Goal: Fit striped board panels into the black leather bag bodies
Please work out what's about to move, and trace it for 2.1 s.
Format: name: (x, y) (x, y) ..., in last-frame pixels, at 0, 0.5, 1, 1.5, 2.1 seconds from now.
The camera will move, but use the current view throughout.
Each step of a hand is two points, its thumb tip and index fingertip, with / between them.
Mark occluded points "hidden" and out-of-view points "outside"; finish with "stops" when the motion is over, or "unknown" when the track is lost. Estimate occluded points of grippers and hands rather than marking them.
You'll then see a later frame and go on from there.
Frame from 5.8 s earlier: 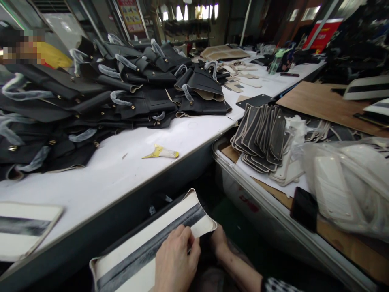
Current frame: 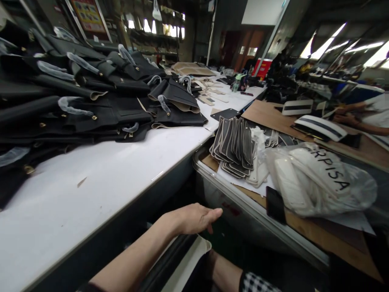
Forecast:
black leather bag with striped base panel: (176, 266) (181, 257) (175, 256) (177, 251) (178, 252)
yellow plastic scraper tool: hidden hidden (218, 215) (222, 251) (217, 253)
left hand: (222, 208)/(218, 234) (225, 229)/(215, 244) (217, 249)/(213, 240) (199, 254)/(215, 226) (203, 246)/(212, 239)

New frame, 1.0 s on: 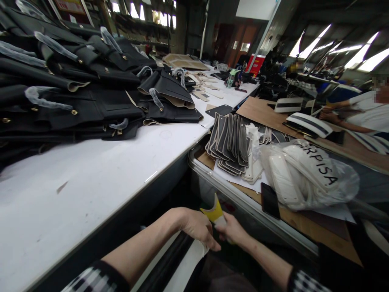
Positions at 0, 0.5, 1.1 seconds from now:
yellow plastic scraper tool: (216, 214) (223, 254) (218, 257)
left hand: (218, 254)/(212, 242) (200, 261)/(213, 227) (203, 251)/(211, 241)
right hand: (215, 221)/(215, 220) (219, 252)/(229, 251) (214, 251)/(224, 261)

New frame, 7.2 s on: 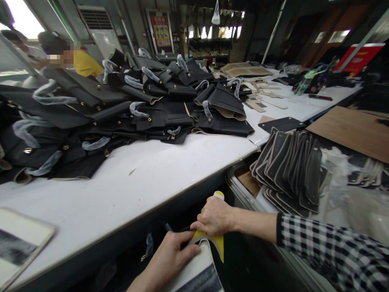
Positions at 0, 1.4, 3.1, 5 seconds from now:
black leather bag with striped base panel: (198, 277) outside outside hidden
yellow plastic scraper tool: (215, 232) (214, 266) (213, 236) outside
left hand: (199, 247)/(195, 256) (198, 240)/(189, 259) (186, 266)/(180, 262) unknown
right hand: (191, 225)/(205, 223) (196, 234)/(207, 243) (213, 222)/(204, 215) outside

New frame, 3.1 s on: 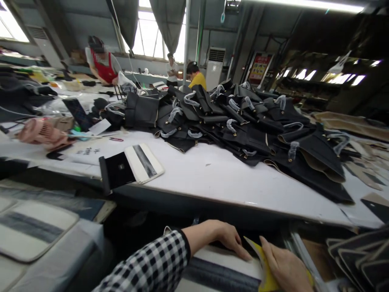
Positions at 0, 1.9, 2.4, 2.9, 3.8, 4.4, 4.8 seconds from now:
black leather bag with striped base panel: (216, 273) hidden (171, 255) (171, 255) (179, 257) (165, 261) (167, 260)
yellow plastic scraper tool: (266, 268) (171, 224) (172, 224) (173, 225) (177, 230) (184, 239) (188, 240)
right hand: (274, 255)/(259, 242) (152, 217)/(167, 220) (150, 221)/(167, 221) (151, 223)/(168, 222) (155, 228)/(172, 228) (165, 225)/(179, 233) (172, 220)/(183, 232)

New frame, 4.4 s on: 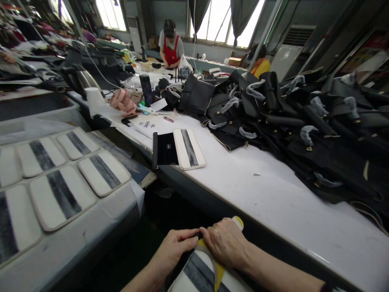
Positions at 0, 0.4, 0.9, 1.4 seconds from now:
black leather bag with striped base panel: (201, 276) (201, 274) (204, 273) (212, 282)
yellow plastic scraper tool: (221, 258) (225, 260) (209, 218) (202, 220)
left hand: (201, 237)/(205, 231) (201, 242)/(203, 227) (203, 245)/(208, 229) (202, 238)/(208, 232)
right hand: (203, 229)/(213, 243) (210, 227)/(217, 244) (203, 230)/(194, 214) (196, 233)/(191, 222)

